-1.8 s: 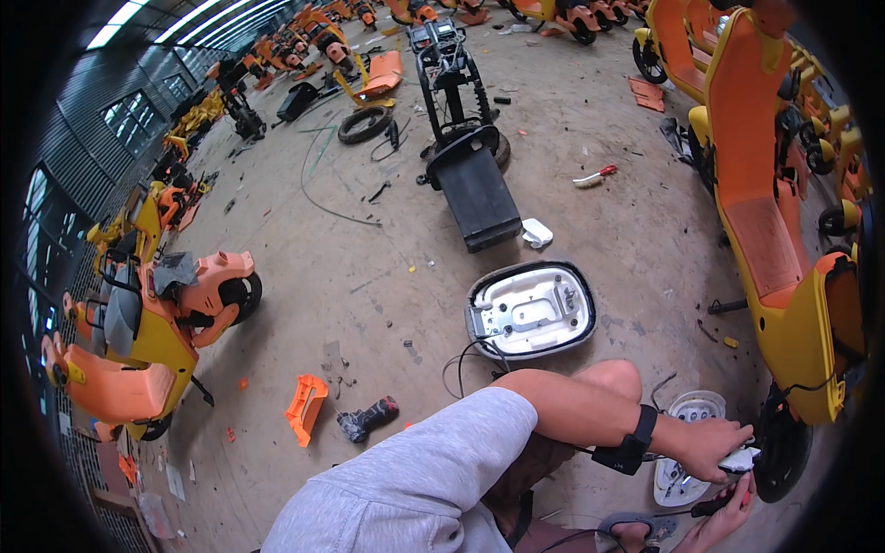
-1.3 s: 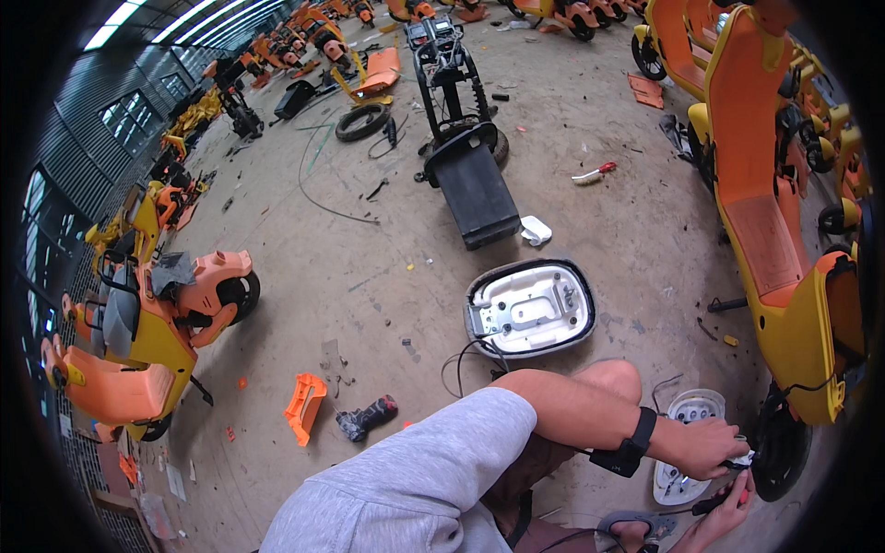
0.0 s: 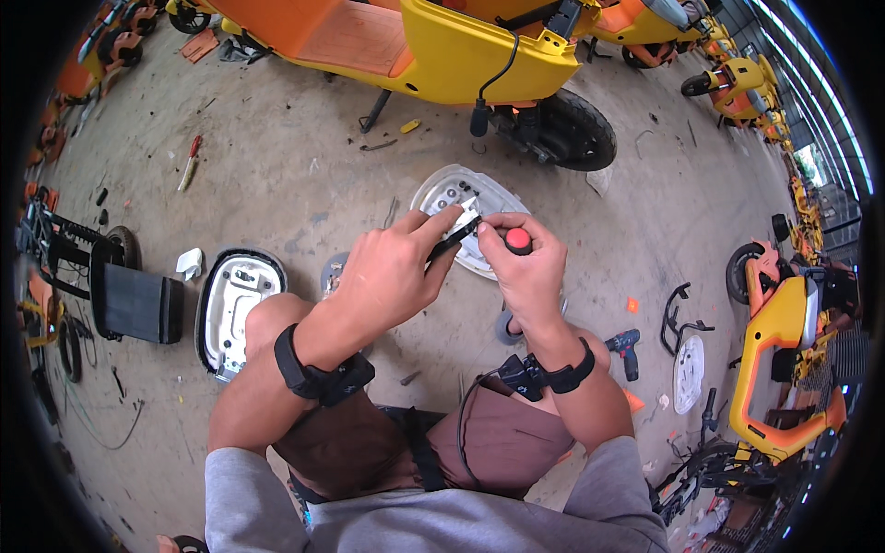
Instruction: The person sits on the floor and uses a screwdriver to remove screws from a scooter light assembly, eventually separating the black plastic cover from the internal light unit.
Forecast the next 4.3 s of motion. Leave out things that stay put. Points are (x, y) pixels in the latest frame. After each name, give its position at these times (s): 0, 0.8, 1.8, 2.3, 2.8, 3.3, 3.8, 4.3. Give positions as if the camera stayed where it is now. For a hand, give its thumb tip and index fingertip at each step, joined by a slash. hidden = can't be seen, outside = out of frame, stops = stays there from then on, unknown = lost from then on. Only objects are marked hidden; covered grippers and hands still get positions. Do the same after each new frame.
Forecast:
black and white oval light assembly: (456, 234) (430, 198) (398, 182) (390, 178) (400, 184) (404, 188) (426, 207) (458, 212)
black and red screwdriver: (519, 243) (585, 205) (531, 195) (521, 192) (530, 203) (529, 202) (561, 279) (556, 375)
left hand: (447, 253)/(457, 210) (445, 211)/(439, 192) (416, 191)/(403, 166) (403, 188)/(392, 160) (413, 197)/(403, 163) (418, 202)/(408, 168) (438, 224)/(433, 181) (463, 229)/(465, 184)
right hand: (482, 229)/(483, 227) (664, 222)/(635, 211) (612, 210)/(587, 192) (591, 217)/(583, 186) (610, 216)/(605, 185) (615, 216)/(609, 184) (600, 213)/(591, 207) (463, 517)/(500, 509)

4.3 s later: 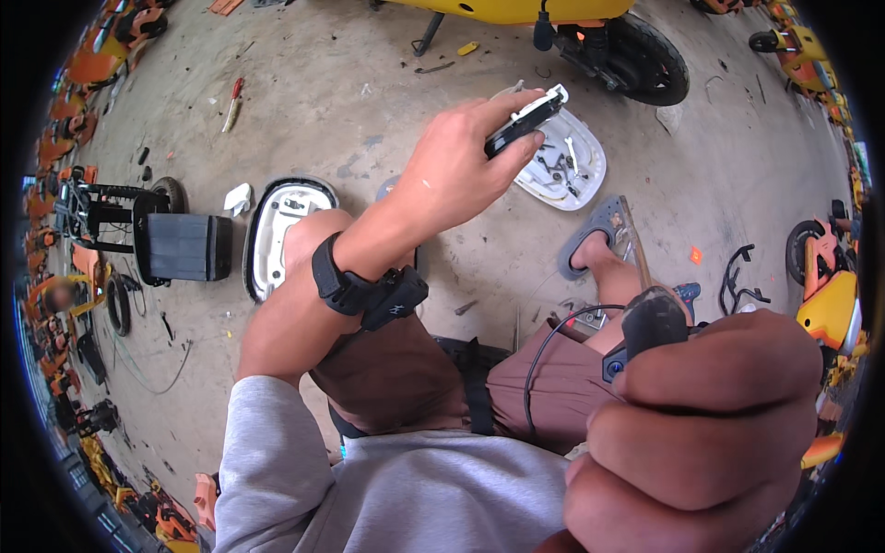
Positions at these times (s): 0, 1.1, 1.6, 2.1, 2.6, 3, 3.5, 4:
black and white oval light assembly: (526, 120) (508, 128) (506, 132) (501, 123) (496, 132) (496, 131) (489, 133) (494, 138)
black and red screwdriver: (654, 311) (640, 267) (633, 226) (598, 149) (559, 148) (560, 144) (554, 141) (570, 149)
left hand: (531, 138)/(533, 91) (517, 147)/(517, 102) (517, 151)/(517, 107) (510, 148)/(513, 95) (493, 153)/(511, 101) (491, 150)/(511, 98) (483, 154)/(503, 103) (495, 158)/(510, 108)
right hand: (512, 491)/(562, 488) (529, 408)/(541, 413) (524, 323)/(525, 311) (561, 123)/(560, 114) (534, 129)/(533, 119) (534, 125)/(534, 122) (525, 127)/(525, 124) (532, 131)/(530, 129)

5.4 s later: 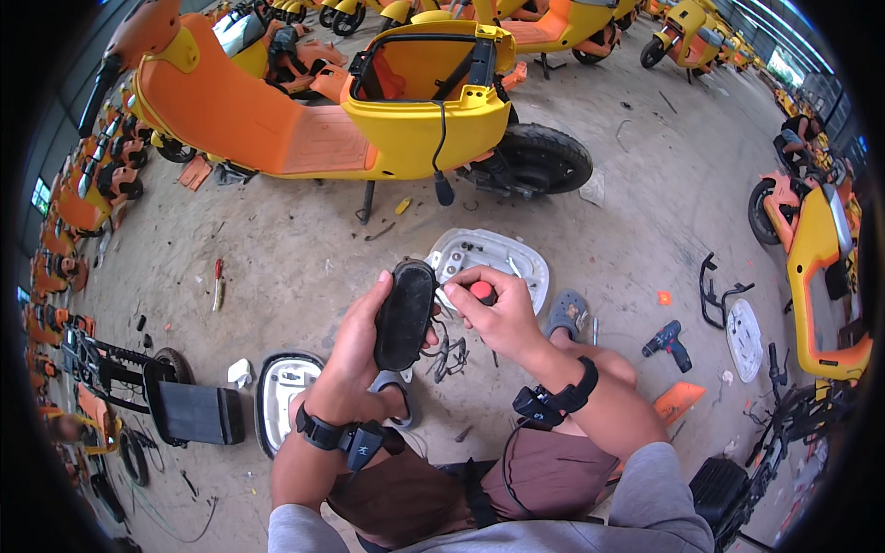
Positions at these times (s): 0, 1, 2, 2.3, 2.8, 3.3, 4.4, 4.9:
black and white oval light assembly: (405, 315) (407, 316) (411, 318) (411, 317) (408, 318) (408, 318) (405, 301) (409, 271)
black and red screwdriver: (483, 294) (479, 295) (476, 301) (476, 301) (474, 301) (474, 304) (505, 281) (497, 352)
left hand: (380, 273)/(425, 286) (387, 273)/(427, 288) (397, 277)/(429, 296) (398, 277)/(429, 296) (394, 276)/(427, 296) (393, 276)/(428, 295) (393, 263)/(422, 281) (398, 263)/(417, 272)
right hand: (450, 290)/(450, 290) (446, 290)/(448, 295) (447, 299)/(449, 288) (448, 299)/(450, 287) (446, 296)/(449, 286) (447, 299)/(449, 286) (475, 267)/(476, 265) (493, 313)/(493, 316)

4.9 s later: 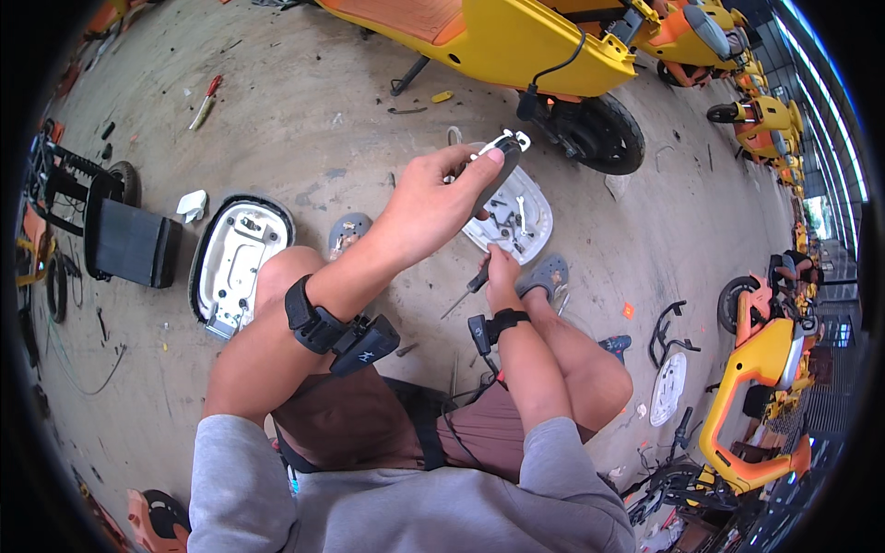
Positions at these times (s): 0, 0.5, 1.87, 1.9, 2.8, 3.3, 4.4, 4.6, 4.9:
black and white oval light assembly: (494, 166) (470, 161) (466, 187) (466, 188) (460, 199) (455, 198) (450, 184) (453, 183) (467, 190)
black and red screwdriver: (476, 283) (456, 306) (583, 241) (583, 242) (575, 249) (568, 243) (610, 177) (611, 143) (643, 103)
left hand: (498, 151)/(492, 171) (475, 146)/(472, 168) (458, 148)/(485, 149) (459, 148)/(486, 152) (456, 162)/(480, 186) (451, 161)/(475, 185) (442, 148)/(471, 168) (447, 147)/(476, 170) (457, 158)/(484, 175)
right hand: (490, 243)/(488, 247) (467, 273)/(465, 277) (680, 204)/(661, 220) (681, 207)/(663, 221) (680, 226)/(660, 236) (657, 217)/(642, 223) (633, 200)/(581, 187) (625, 179)/(595, 165) (629, 131)/(622, 120)

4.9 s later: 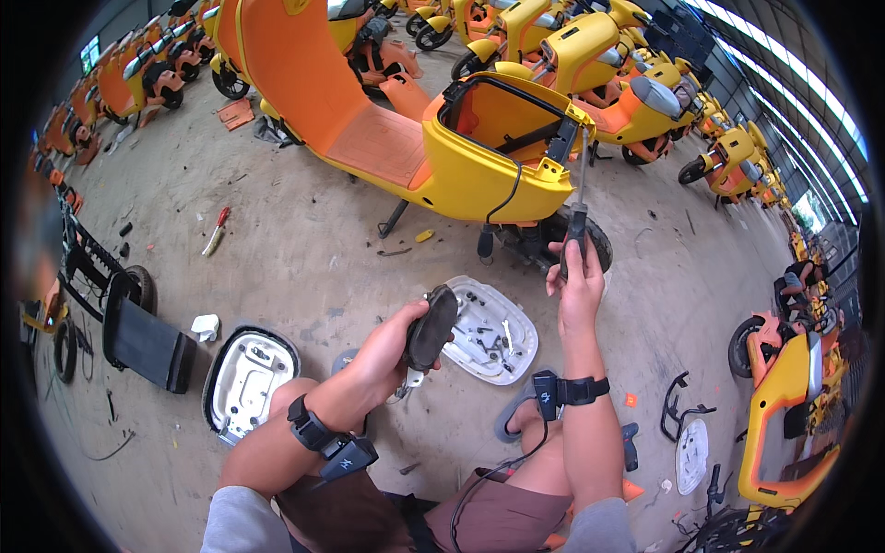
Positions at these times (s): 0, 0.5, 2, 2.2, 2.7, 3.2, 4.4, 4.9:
black and white oval light assembly: (431, 329) (432, 334) (422, 334) (427, 339) (428, 342) (421, 339) (405, 333) (418, 335)
black and red screwdriver: (578, 216) (550, 216) (549, 366) (535, 371) (526, 377) (516, 368) (506, 367) (510, 354)
left hand: (420, 304)/(445, 314) (422, 306)/(449, 318) (409, 308)/(443, 318) (416, 313)/(446, 324) (416, 314)/(445, 325) (412, 312)/(436, 324) (394, 304)/(418, 323) (414, 304)/(435, 325)
right hand: (569, 246)/(564, 237) (550, 242)/(535, 246) (624, 365)/(607, 333) (607, 371)/(592, 338) (593, 383)/(581, 342) (575, 375)/(609, 314) (552, 362)/(574, 316) (583, 348)/(596, 300)

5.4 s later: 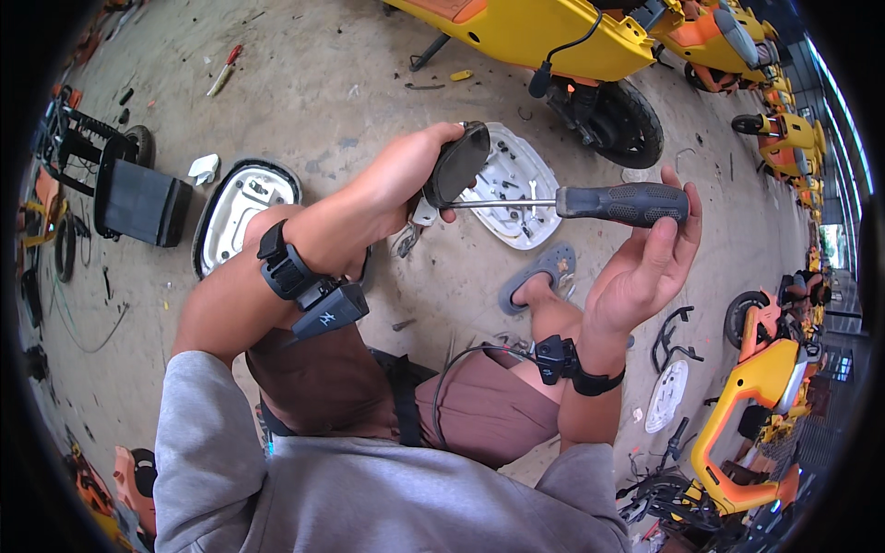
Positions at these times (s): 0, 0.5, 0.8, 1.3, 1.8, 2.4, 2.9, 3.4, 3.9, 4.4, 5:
right hand: (665, 219)/(692, 187) (655, 220)/(685, 189) (655, 219)/(686, 189) (655, 217)/(683, 188) (662, 221)/(689, 189) (647, 220)/(682, 190) (651, 222)/(691, 201) (646, 229)/(684, 202) (653, 224)/(681, 189) stops

